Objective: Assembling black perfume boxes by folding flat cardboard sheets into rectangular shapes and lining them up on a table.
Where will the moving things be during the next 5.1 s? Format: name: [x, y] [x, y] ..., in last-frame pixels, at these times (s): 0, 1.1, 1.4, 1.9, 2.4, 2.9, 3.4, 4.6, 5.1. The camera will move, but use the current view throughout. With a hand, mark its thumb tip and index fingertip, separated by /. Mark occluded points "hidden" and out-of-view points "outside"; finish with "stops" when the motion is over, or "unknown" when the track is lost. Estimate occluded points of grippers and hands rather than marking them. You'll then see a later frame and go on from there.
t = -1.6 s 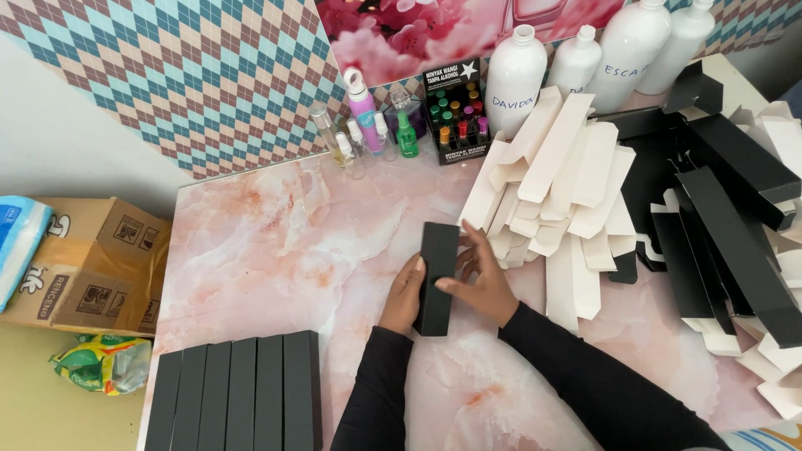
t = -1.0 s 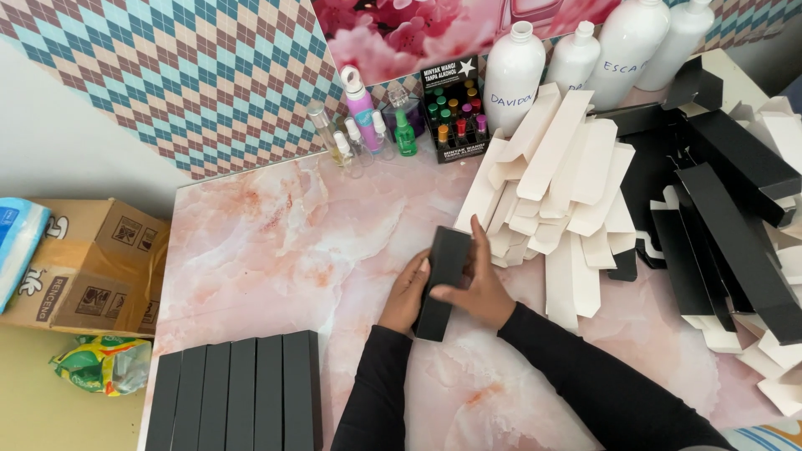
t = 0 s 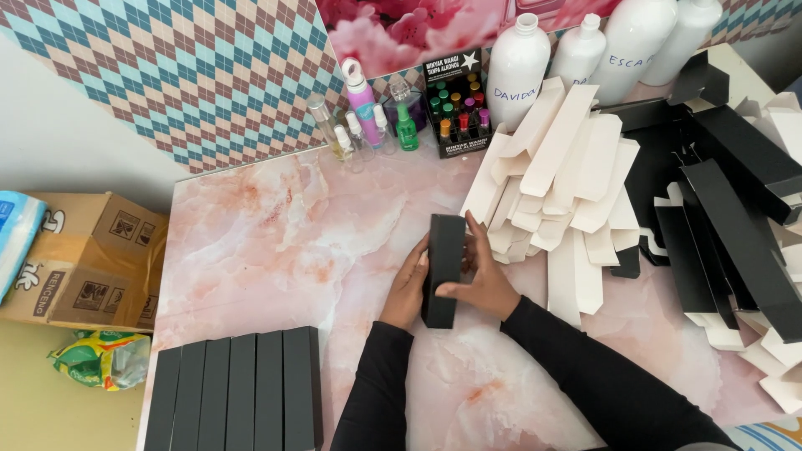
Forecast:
left hand: [421, 254]/[429, 232] [435, 261]/[439, 237] [424, 258]/[438, 243] [425, 252]/[436, 231] [419, 255]/[428, 238] [431, 259]/[445, 241] [441, 262]/[452, 245] [414, 250]/[417, 223] [415, 254]/[423, 238]
right hand: [443, 290]/[477, 212] [459, 255]/[471, 215] [434, 297]/[483, 212] [457, 259]/[470, 218] [430, 308]/[454, 222] [479, 243]/[473, 223] [446, 272]/[478, 229] [421, 316]/[472, 224] [429, 313]/[456, 226]

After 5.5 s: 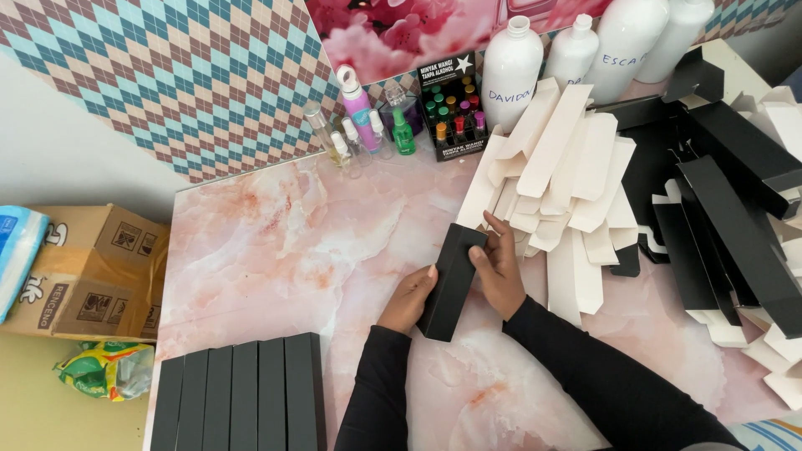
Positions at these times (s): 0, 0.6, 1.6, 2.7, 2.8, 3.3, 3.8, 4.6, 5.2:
folded black perfume box: [451, 282] [452, 282] [447, 281] [446, 277] [448, 281] [430, 272] [446, 285] stops
left hand: [436, 266]/[453, 259] [458, 293]/[457, 257] [436, 262]/[449, 251] [454, 294]/[439, 237] [452, 292]/[442, 243] [417, 246]/[420, 249] [434, 265]/[448, 254] [453, 285]/[452, 249] [441, 279]/[437, 245]
right hand: [475, 250]/[487, 214] [480, 246]/[476, 230] [466, 252]/[469, 227] [458, 258]/[470, 221] [473, 249]/[471, 230] [430, 310]/[468, 224] [467, 252]/[467, 230] [472, 248]/[460, 232] [461, 252]/[473, 233]

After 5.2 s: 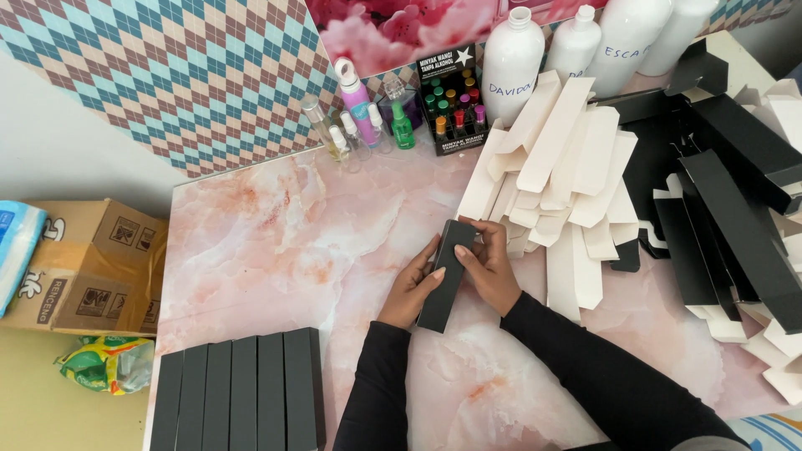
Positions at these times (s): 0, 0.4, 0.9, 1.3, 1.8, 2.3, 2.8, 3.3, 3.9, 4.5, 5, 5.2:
folded black perfume box: [446, 276] [446, 268] [411, 318] [354, 381] [317, 381] [316, 387] stops
left hand: [440, 274]/[436, 241] [454, 308]/[433, 255] [413, 375]/[408, 353] [359, 446]/[347, 421] [329, 441]/[312, 422] outside/[303, 437] outside outside outside outside outside outside
right hand: [460, 247]/[472, 228] [460, 244]/[472, 226] [420, 299]/[420, 269] [360, 366]/[347, 327] [317, 366]/[307, 329] [301, 407]/[278, 383] [297, 428]/[276, 412] [294, 430]/[276, 411] [296, 427]/[276, 413] [298, 428]/[277, 412] [303, 431]/[278, 404] [316, 435]/[294, 413]

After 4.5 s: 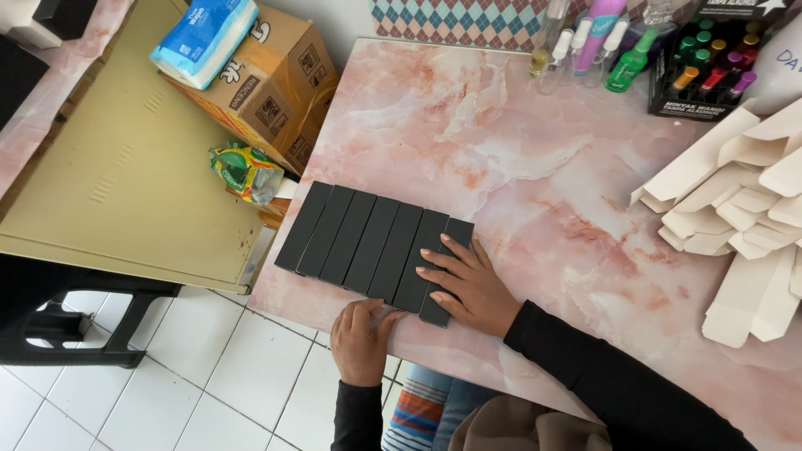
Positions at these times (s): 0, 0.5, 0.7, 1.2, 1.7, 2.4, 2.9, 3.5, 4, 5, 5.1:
flat black box with white flaps: outside outside outside outside outside outside outside [641, 270] [607, 268] [580, 273] [579, 276]
left hand: [399, 311]/[379, 307] [414, 323]/[390, 307] [453, 329]/[439, 309] [649, 348]/[650, 312] outside outside outside [676, 289]/[664, 253] [646, 244]/[624, 210] [622, 244]/[613, 221] [622, 243]/[613, 222]
right hand: [435, 293]/[418, 272] [443, 298]/[426, 266] [463, 305]/[449, 279] [611, 338]/[595, 341] outside outside outside [650, 327]/[686, 274] [619, 332]/[638, 280] [637, 221]/[641, 228] [635, 218]/[641, 225]

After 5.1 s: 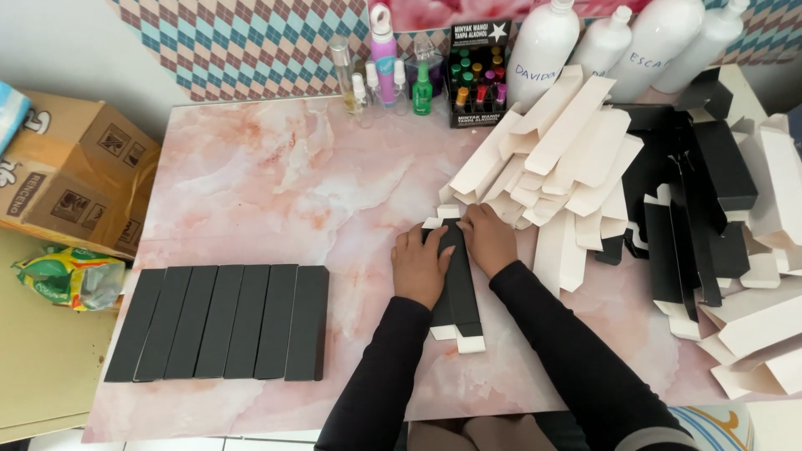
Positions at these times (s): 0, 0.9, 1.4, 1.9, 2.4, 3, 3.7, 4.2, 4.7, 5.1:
flat black box with white flaps: [452, 279] [451, 279] [451, 276] [450, 268] [442, 265] [446, 268] [447, 270] [446, 268] [444, 268] [448, 277]
left hand: [453, 247]/[443, 230] [452, 247]/[444, 230] [425, 238]/[422, 210] [453, 244]/[422, 205] [439, 237]/[439, 213] [431, 245]/[434, 221] [436, 241]/[433, 221] [435, 241]/[432, 220] [434, 241]/[432, 220] [442, 248]/[448, 227]
right hand: [459, 222]/[467, 226] [485, 336]/[489, 339] [467, 277]/[474, 247] [462, 259]/[458, 230] [451, 273]/[468, 229] [448, 235]/[450, 234] [448, 228]/[453, 236] [448, 282]/[449, 284] [446, 311]/[457, 314] [469, 260]/[467, 250]

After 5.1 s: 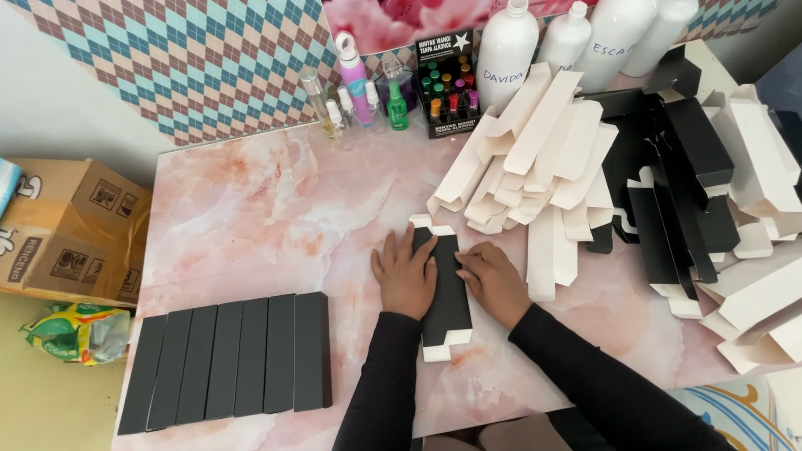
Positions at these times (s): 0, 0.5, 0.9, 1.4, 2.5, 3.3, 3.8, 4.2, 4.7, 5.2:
flat black box with white flaps: [442, 287] [442, 287] [439, 287] [441, 286] [447, 291] [445, 303] stops
left hand: [431, 260]/[435, 239] [443, 260]/[439, 239] [453, 265]/[439, 237] [450, 263]/[437, 235] [430, 249]/[398, 219] [440, 265]/[406, 221] [438, 261]/[419, 226] [434, 248]/[434, 242] [434, 248]/[431, 248] [430, 247]/[426, 247]
right hand: [459, 269]/[456, 259] [462, 261]/[454, 253] [480, 321]/[471, 312] [487, 343]/[473, 326] [440, 257]/[444, 225] [448, 259]/[449, 231] [449, 252]/[447, 240] [452, 249]/[452, 232] [449, 250]/[447, 249] [445, 249]/[446, 256]

